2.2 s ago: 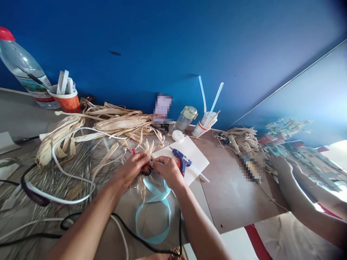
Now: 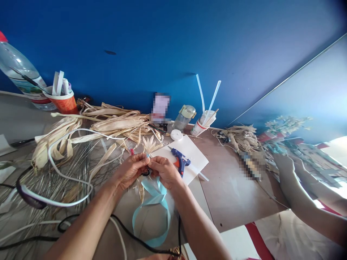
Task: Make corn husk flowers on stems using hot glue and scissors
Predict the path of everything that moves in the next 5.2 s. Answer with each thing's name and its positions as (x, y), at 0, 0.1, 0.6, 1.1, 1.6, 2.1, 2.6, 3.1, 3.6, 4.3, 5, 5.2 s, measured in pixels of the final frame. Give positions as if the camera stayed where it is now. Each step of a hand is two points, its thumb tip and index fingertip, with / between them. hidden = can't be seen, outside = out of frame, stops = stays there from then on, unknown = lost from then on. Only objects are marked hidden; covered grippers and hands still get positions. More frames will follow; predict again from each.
left hand: (152, 160)/(147, 162) (153, 160)/(148, 162) (151, 159)/(154, 158) (151, 160)/(151, 162) stops
right hand: (147, 162)/(150, 165) (146, 163)/(150, 165) (150, 163)/(151, 164) (150, 163)/(152, 165) (153, 160)/(152, 161) (150, 165)/(153, 167) (149, 169)/(153, 167) (150, 163)/(154, 167) (149, 165)/(151, 166) (150, 162)/(152, 166) (146, 165)/(150, 168) (146, 164)/(147, 167)

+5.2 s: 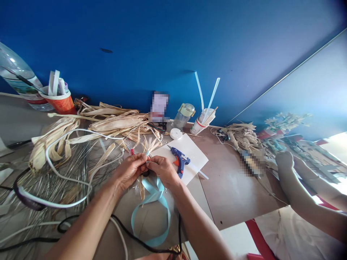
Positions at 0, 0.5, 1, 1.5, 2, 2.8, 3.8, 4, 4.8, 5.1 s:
corn husk flower on stem: (149, 147) (143, 146) (142, 147) (143, 147) (148, 150) (143, 149) (143, 151) (142, 149) (141, 149) (138, 147)
right hand: (145, 164)/(146, 166) (147, 163)/(146, 166) (150, 160)/(152, 164) (150, 161)/(152, 164) (153, 158)/(155, 163) (149, 164)/(150, 167) (149, 164)/(152, 167) (149, 163)/(151, 166) (148, 166)/(151, 167) (147, 167)/(150, 168)

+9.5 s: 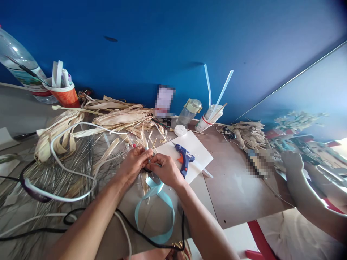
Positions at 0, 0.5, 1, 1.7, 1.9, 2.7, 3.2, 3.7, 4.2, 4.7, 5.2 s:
blue hot glue gun: (185, 155) (185, 155) (185, 155) (185, 155) (185, 155) (185, 155) (185, 155) (187, 154) (211, 140) (179, 158) (172, 163)
left hand: (156, 150)/(149, 156) (155, 153)/(155, 153) (153, 153)/(150, 160) (154, 152)/(148, 157) (153, 153)/(148, 157) (152, 152)/(148, 155) (154, 154)/(149, 156) (154, 154)/(149, 156) (153, 153)/(148, 156) (150, 150)/(146, 153) (147, 149)/(143, 153)
right hand: (148, 165)/(151, 168) (150, 163)/(154, 165) (153, 163)/(157, 165) (159, 156)/(160, 159) (160, 155)/(161, 159) (198, 165)/(198, 176) (194, 165)/(192, 170) (185, 159)/(188, 165) (212, 142)/(200, 142) (178, 166)/(172, 164) (170, 170)/(166, 154)

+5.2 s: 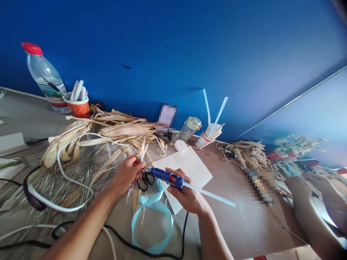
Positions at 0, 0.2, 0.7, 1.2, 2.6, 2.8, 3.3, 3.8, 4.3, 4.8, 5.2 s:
blue hot glue gun: (170, 178) (167, 179) (166, 179) (165, 180) (167, 179) (166, 179) (164, 180) (178, 170) (187, 175) (180, 174) (180, 174)
right hand: (168, 186)/(164, 169) (166, 188)/(163, 171) (165, 188)/(162, 172) (165, 188)/(162, 172) (168, 187)/(163, 173) (166, 187)/(162, 174) (164, 188)/(161, 174) (176, 176)/(174, 176) (189, 170)/(187, 177) (185, 173)/(191, 187) (154, 164)/(145, 169)

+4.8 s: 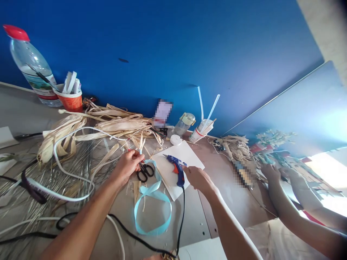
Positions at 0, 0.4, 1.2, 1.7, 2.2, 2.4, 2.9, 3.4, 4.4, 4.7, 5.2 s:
corn husk flower on stem: (141, 147) (144, 147) (146, 149) (146, 151) (147, 151) (147, 151) (144, 148) (143, 148) (148, 150) (146, 150) (142, 150)
left hand: (147, 155)/(142, 157) (150, 156)/(143, 159) (154, 159)/(146, 163) (153, 161)/(146, 164) (153, 161)/(143, 164) (154, 161)/(146, 159) (151, 155)/(150, 159) (153, 156)/(150, 159) (154, 160)/(149, 163) (153, 159)/(149, 164) (150, 158)/(153, 155)
right hand: (182, 164)/(187, 176) (154, 156)/(145, 161) (148, 164)/(154, 171) (150, 162)/(153, 172) (149, 166)/(152, 175) (149, 165)/(152, 174) (156, 157)/(152, 169) (154, 160)/(156, 171) (150, 165)/(155, 174) (149, 165)/(153, 174) (153, 162)/(155, 171)

